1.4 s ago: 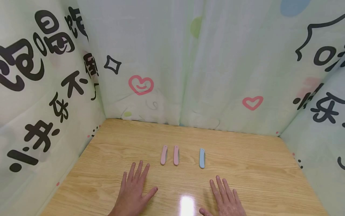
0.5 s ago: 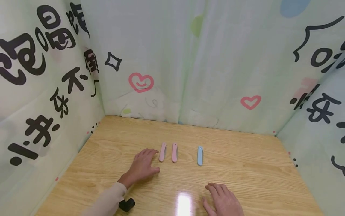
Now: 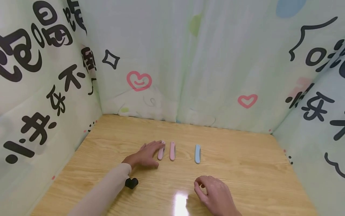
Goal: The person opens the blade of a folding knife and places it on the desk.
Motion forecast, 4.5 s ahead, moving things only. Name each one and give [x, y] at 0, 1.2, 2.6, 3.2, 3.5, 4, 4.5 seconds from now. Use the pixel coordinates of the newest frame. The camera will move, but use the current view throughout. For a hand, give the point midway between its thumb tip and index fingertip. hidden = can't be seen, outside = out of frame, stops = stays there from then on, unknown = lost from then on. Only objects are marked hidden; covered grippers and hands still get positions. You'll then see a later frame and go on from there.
pink folding knife: [161, 151] [168, 154] [172, 167] [172, 173] stops
left hand: [167, 153] [175, 152] [181, 165] stops
right hand: [199, 184] [180, 162] [182, 168] stops

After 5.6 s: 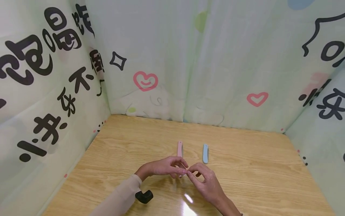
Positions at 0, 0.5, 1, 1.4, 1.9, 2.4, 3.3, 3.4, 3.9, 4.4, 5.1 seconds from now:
right hand: [191, 172] [192, 171] [195, 167] [195, 164] [197, 165] [198, 164] [197, 166] [197, 166] [199, 165] [200, 165] [204, 160]

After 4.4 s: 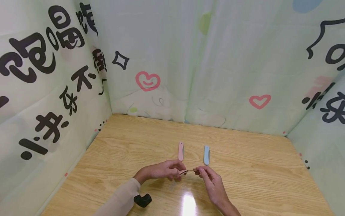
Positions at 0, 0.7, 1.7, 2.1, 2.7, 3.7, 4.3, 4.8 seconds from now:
pink folding knife: [184, 172] [188, 168] [189, 173] [187, 178] [186, 176] [166, 149] [167, 147] [168, 143]
left hand: [187, 170] [190, 170] [187, 179] [187, 184] [189, 178] [172, 151] [172, 150] [177, 143]
right hand: [202, 167] [206, 161] [206, 160] [204, 162] [206, 158] [205, 172] [203, 175] [207, 181]

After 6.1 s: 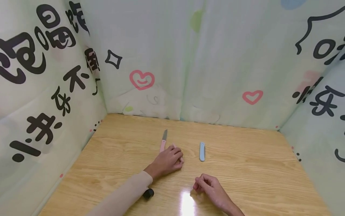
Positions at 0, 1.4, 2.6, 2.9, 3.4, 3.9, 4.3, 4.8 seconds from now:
pink folding knife: [181, 158] [185, 168] [189, 174] [190, 174] [191, 167] [189, 163] [189, 162] [190, 168]
left hand: [186, 157] [192, 158] [193, 166] [190, 168] [187, 161] [183, 159] [182, 162] [187, 170]
right hand: [199, 180] [192, 167] [197, 170] [200, 168] [206, 162] [206, 163] stops

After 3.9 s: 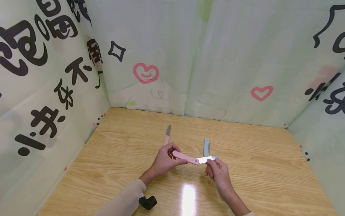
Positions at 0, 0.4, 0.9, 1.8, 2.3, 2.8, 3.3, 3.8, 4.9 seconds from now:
pink folding knife: [194, 160] [194, 160] [195, 166] [190, 149] [186, 144] [183, 145] [184, 143] stops
left hand: [188, 156] [187, 159] [192, 168] [189, 150] [189, 152] [187, 150] [188, 148] [189, 144] [190, 145]
right hand: [211, 161] [211, 163] [211, 163] [205, 167] [203, 171] [200, 173] [199, 173] [200, 170] [206, 162]

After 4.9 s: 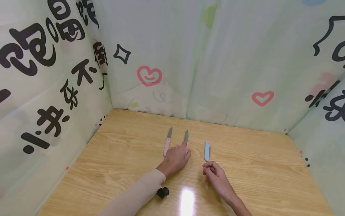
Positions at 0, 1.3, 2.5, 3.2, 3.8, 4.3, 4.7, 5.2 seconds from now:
blue folding knife: [207, 151] [206, 150] [205, 169] [198, 164] [196, 166] [197, 169] [196, 169] [194, 169]
left hand: [191, 148] [197, 155] [206, 164] [205, 156] [203, 158] stops
right hand: [207, 165] [209, 158] [207, 159] [204, 158] [203, 162] [204, 164] [204, 164] [206, 167]

